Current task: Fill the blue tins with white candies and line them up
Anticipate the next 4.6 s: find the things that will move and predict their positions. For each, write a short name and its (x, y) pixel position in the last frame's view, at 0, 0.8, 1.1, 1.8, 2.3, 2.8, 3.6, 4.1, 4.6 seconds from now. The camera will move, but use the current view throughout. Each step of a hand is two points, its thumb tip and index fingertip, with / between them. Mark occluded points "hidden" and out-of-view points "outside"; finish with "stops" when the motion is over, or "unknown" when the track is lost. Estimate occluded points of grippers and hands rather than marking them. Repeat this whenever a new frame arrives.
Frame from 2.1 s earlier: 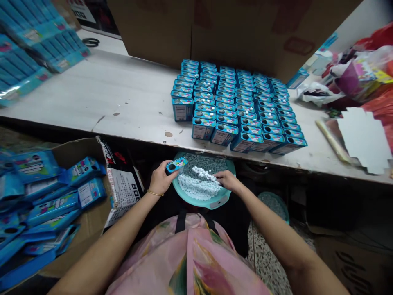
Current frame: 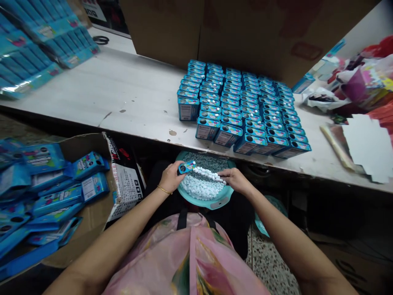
blue candy tin: (187, 167) (189, 170) (190, 172) (181, 171) (184, 172) (183, 120) stops
blue candy tin: (95, 187) (95, 187) (95, 187) (95, 187) (95, 187) (91, 188) (85, 189) (51, 197) (165, 216)
narrow metal scoop: (209, 174) (219, 171) (220, 173) (209, 176) (206, 172) (203, 175) (204, 178) (200, 179) (204, 177)
left hand: (185, 173)/(185, 164) (187, 177)/(188, 166) (187, 179)/(190, 169) (180, 177)/(180, 167) (183, 178)/(185, 168) (182, 121)/(180, 109) (104, 189)/(88, 183) (77, 207)/(47, 178) (159, 217)/(160, 189)
right hand: (221, 180)/(213, 176) (234, 174)/(225, 171) (232, 178)/(226, 174) (223, 180)/(216, 179) (224, 175)/(215, 172) (216, 179)/(208, 178) (211, 184)/(210, 181) (208, 186)/(206, 186) unknown

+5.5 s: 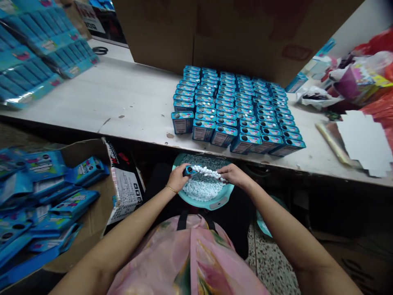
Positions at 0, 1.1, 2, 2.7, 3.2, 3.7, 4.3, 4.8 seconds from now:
blue candy tin: (190, 170) (181, 165) (188, 171) (189, 169) (179, 165) (186, 166) (186, 169) (182, 166)
narrow metal scoop: (208, 172) (202, 184) (198, 172) (206, 169) (199, 182) (208, 174) (207, 172) (199, 184)
left hand: (190, 176)/(191, 166) (182, 172)/(178, 162) (187, 176)/(191, 167) (189, 174)/(190, 165) (181, 172)/(177, 163) (185, 172)/(185, 163) (186, 174)/(186, 165) (183, 173)/(180, 163)
right hand: (220, 178)/(214, 177) (209, 188)/(203, 186) (210, 173)/(208, 171) (222, 171)/(217, 172) (207, 188)/(202, 185) (220, 181)/(209, 177) (224, 175)/(215, 176) (206, 187)/(201, 186)

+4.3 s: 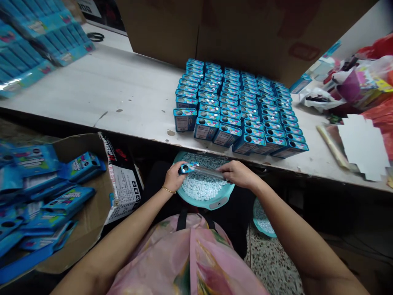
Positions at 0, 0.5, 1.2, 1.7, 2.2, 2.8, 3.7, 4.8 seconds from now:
blue candy tin: (188, 169) (182, 166) (189, 170) (191, 171) (191, 169) (192, 171) (185, 171) (175, 125)
narrow metal scoop: (209, 172) (199, 183) (202, 171) (200, 171) (212, 163) (220, 173) (209, 177) (212, 181)
left hand: (187, 173)/(187, 164) (183, 172)/(181, 162) (189, 175)/(191, 165) (189, 176)/(194, 167) (189, 175)/(189, 166) (193, 177)/(190, 167) (180, 176)/(184, 166) (176, 131)/(167, 112)
right hand: (226, 176)/(217, 177) (205, 187)/(201, 186) (221, 173)/(213, 174) (211, 171)/(210, 170) (228, 168)/(222, 168) (233, 178)/(225, 174) (222, 182)/(214, 179) (228, 187)/(219, 185)

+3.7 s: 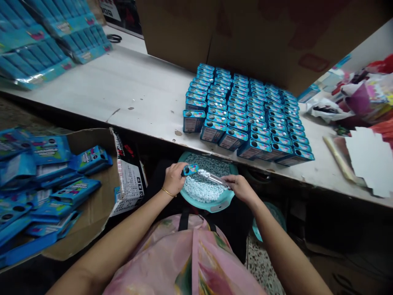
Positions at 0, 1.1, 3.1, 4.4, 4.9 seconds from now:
blue candy tin: (190, 170) (185, 125) (193, 120) stops
blue candy tin: hidden hidden (48, 190) (170, 203) (170, 194)
left hand: (184, 175)/(190, 166) (185, 131)/(177, 112) (63, 195)/(55, 193) (162, 213)/(170, 194) (163, 203)/(172, 189)
right hand: (226, 184)/(218, 181) (231, 190)/(222, 187) (215, 188)/(212, 186) unknown

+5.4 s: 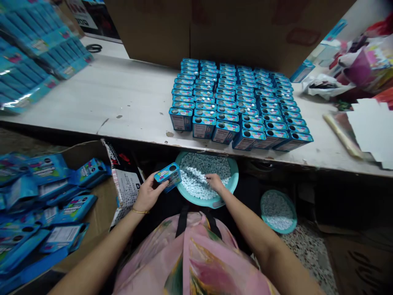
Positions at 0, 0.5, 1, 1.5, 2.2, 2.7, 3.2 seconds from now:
blue candy tin: (168, 177) (191, 169) (186, 168) (179, 167) (188, 172) (181, 168) (180, 167)
narrow metal scoop: (196, 175) (211, 167) (214, 166) (199, 181) (202, 168) (204, 178) (204, 176)
left hand: (168, 182)/(165, 174) (190, 174)/(190, 164) (183, 175)/(183, 165) (178, 174)/(175, 165) (183, 178)/(187, 167) (178, 175)/(178, 165) (178, 174)/(176, 164)
right hand: (208, 180)/(202, 179) (228, 171)/(220, 171) (228, 169)/(222, 169) (208, 185)/(203, 182) (218, 172)/(214, 173) (215, 181)/(211, 182) (218, 183)/(211, 179)

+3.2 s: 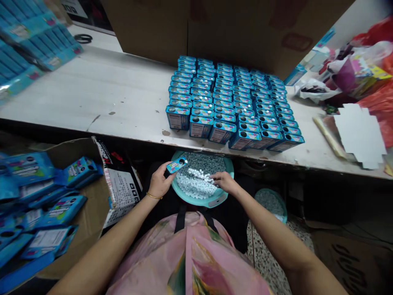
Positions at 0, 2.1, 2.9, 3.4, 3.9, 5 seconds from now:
blue candy tin: (177, 166) (183, 172) (185, 168) (176, 169) (181, 171) (174, 130)
narrow metal scoop: (201, 175) (200, 170) (216, 167) (195, 181) (212, 175) (201, 176)
left hand: (175, 173)/(174, 163) (179, 178)/(182, 166) (181, 175)/(181, 164) (176, 176)/(173, 165) (179, 177)/(178, 166) (174, 139)/(157, 129)
right hand: (215, 183)/(208, 179) (218, 172)/(211, 174) (230, 170)/(223, 169) (203, 184)/(197, 184) (225, 182)/(217, 179) (210, 182)/(203, 176)

